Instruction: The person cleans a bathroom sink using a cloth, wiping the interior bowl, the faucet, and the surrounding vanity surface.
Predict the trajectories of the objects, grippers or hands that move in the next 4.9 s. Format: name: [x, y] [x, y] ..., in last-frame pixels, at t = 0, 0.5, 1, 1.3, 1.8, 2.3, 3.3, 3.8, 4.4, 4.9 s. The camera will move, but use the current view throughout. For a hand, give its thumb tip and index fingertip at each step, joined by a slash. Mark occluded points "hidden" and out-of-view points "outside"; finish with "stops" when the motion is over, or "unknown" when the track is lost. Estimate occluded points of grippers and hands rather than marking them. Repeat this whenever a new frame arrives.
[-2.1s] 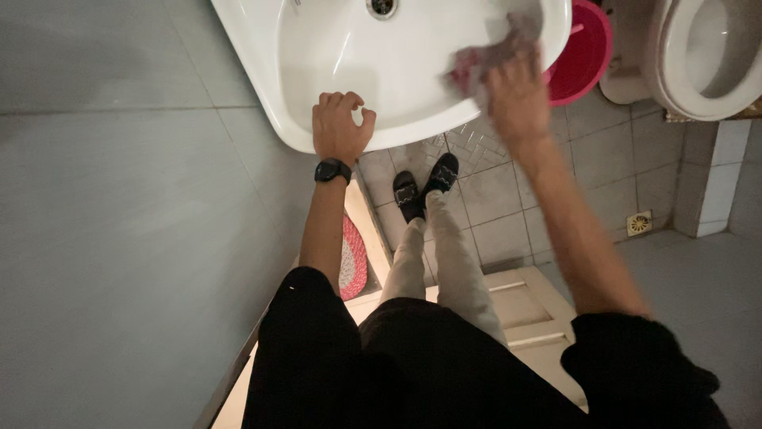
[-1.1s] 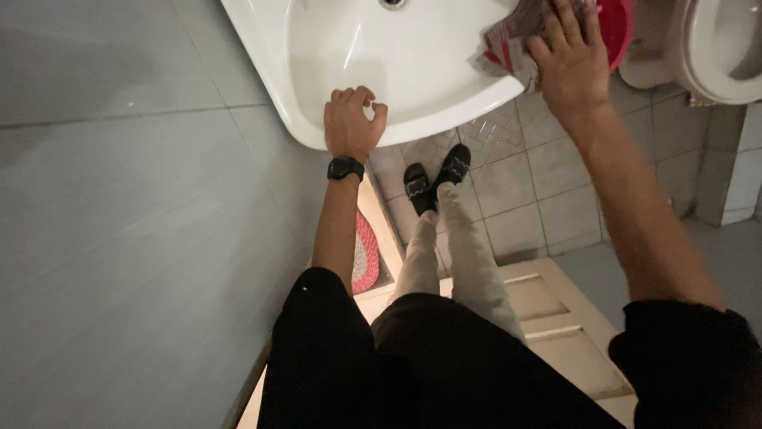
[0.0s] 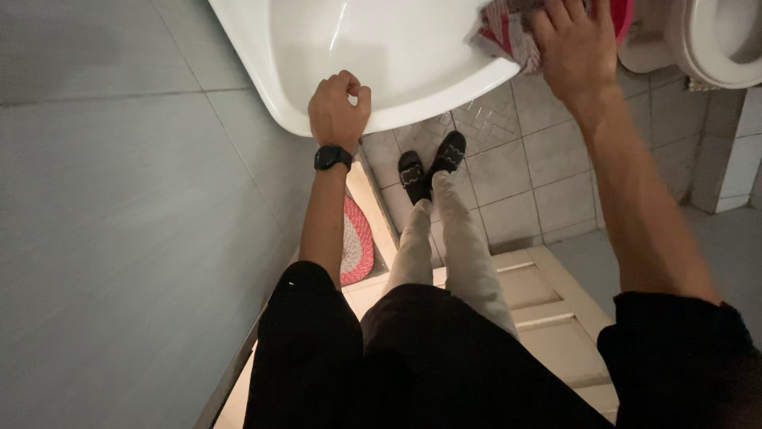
grey cloth with red stripes: [514, 30] [441, 66] [378, 98] [465, 59] [474, 42] [364, 91] outside outside outside outside
left hand: [358, 87]/[354, 92] [353, 86]/[351, 92] [344, 87]/[341, 91] [339, 87]/[338, 93] [339, 87]/[340, 90] [340, 89]/[338, 85] stops
right hand: [546, 46]/[545, 27] [451, 100]/[448, 62] [373, 128]/[376, 100] [479, 79]/[467, 55] [477, 89]/[477, 38] [359, 122]/[356, 93] outside outside outside outside

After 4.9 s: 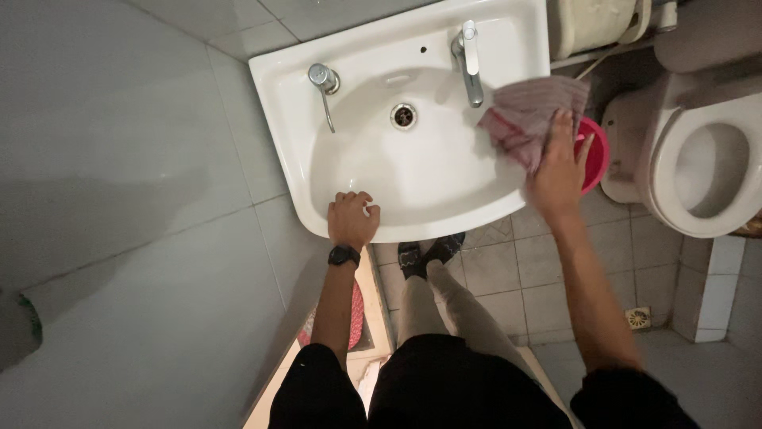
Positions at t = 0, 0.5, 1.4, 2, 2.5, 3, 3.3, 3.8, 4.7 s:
grey cloth with red stripes: [533, 117] [542, 16] [551, 105] [547, 51] [536, 195] [402, 220] [484, 220] [584, 179] [487, 205]
left hand: [367, 207]/[369, 203] [370, 205]/[369, 201] [369, 205]/[370, 202] [374, 207]/[374, 205] [371, 208]/[372, 205] [382, 209]/[378, 208] [385, 209]/[381, 209] stops
right hand: [535, 152]/[558, 112] [522, 33]/[547, 19] [539, 136]/[538, 132] [538, 74]/[548, 54] [508, 191]/[519, 178] [387, 227]/[380, 224] [489, 229]/[486, 196] [570, 199]/[553, 183] [497, 218]/[495, 201]

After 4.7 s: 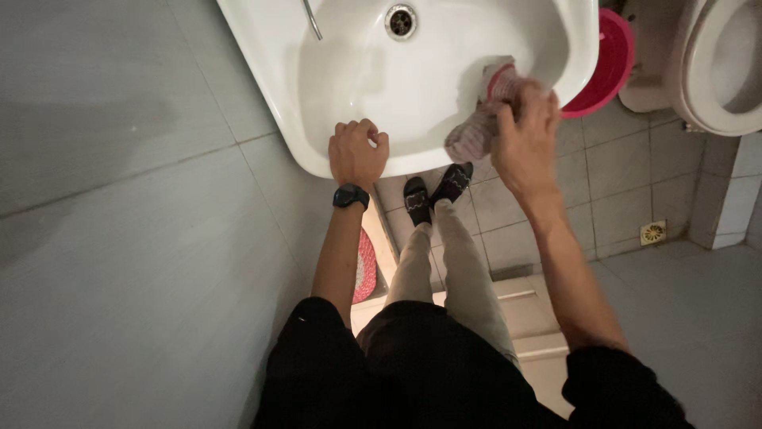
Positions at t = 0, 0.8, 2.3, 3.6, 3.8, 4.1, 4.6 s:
grey cloth with red stripes: [491, 110] [480, 121] [491, 127] [426, 148] [396, 150] [455, 136] [554, 83]
right hand: [502, 125]/[499, 103] [502, 132]/[478, 93] [502, 137]/[480, 102] [438, 174]/[430, 128] [394, 169]/[390, 134] [479, 145]/[461, 106] [576, 92]/[553, 61]

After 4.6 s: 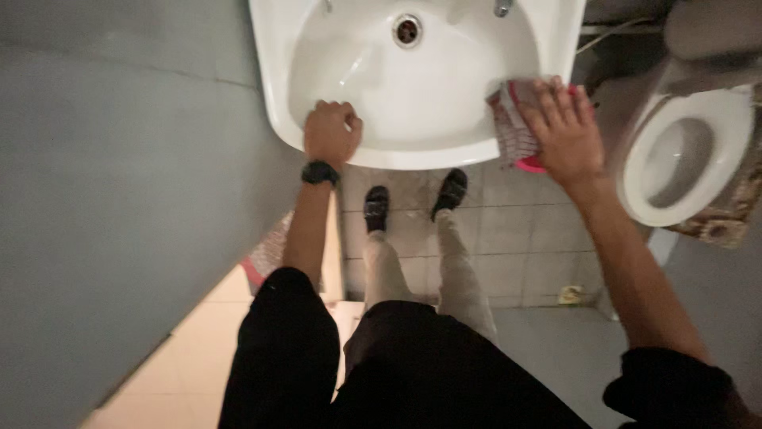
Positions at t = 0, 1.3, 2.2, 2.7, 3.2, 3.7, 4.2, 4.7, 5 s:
grey cloth with red stripes: [522, 122] [381, 144] [310, 123] [310, 117] outside [267, 5] [265, 42] outside [280, 61]
left hand: [353, 118]/[350, 122] [347, 109]/[342, 94] [340, 170]/[342, 158] [369, 179]/[366, 172] [318, 130]/[302, 147] [305, 121]/[299, 138] [315, 106]/[293, 136] [304, 119]/[294, 131] [311, 118]/[299, 134]
right hand: [537, 134]/[525, 103] [397, 160]/[390, 126] [315, 149]/[310, 107] [327, 151]/[302, 118] [258, 10]/outside [278, 52]/[259, 5] [275, 87]/[259, 48] [263, 0]/outside [301, 107]/[273, 77]

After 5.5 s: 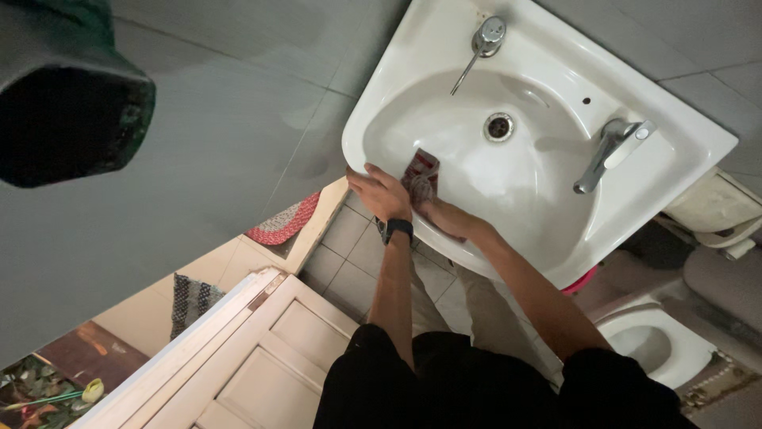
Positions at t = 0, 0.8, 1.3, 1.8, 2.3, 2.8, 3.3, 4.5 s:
grey cloth with red stripes: [420, 176] [471, 121] [427, 188] [389, 134] [457, 101] [456, 111] [437, 147] [387, 153]
right hand: [421, 204]/[422, 203] [444, 160]/[462, 125] [436, 207]/[426, 215] [411, 114]/[393, 112] [449, 103]/[443, 97] [442, 144]/[453, 113] [441, 191]/[438, 156] [388, 172]/[374, 179]

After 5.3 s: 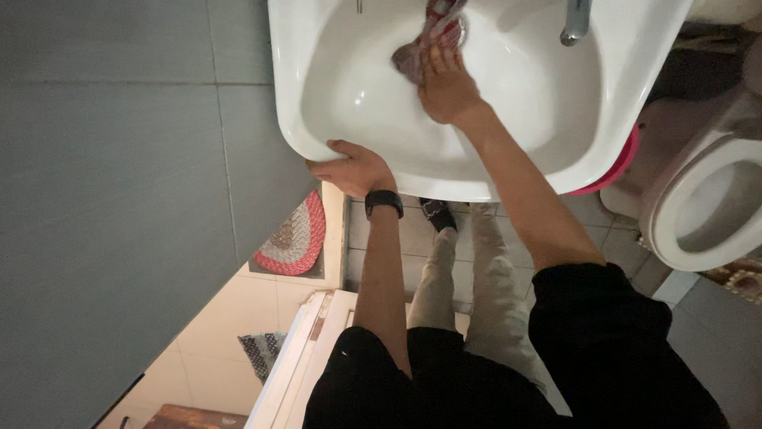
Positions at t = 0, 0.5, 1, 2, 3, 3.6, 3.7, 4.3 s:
grey cloth with red stripes: [432, 42] [348, 70] [490, 19] outside outside outside outside outside
right hand: [420, 87]/[420, 50] [372, 115]/[358, 89] [486, 60]/[486, 13] [440, 5]/outside outside outside outside outside

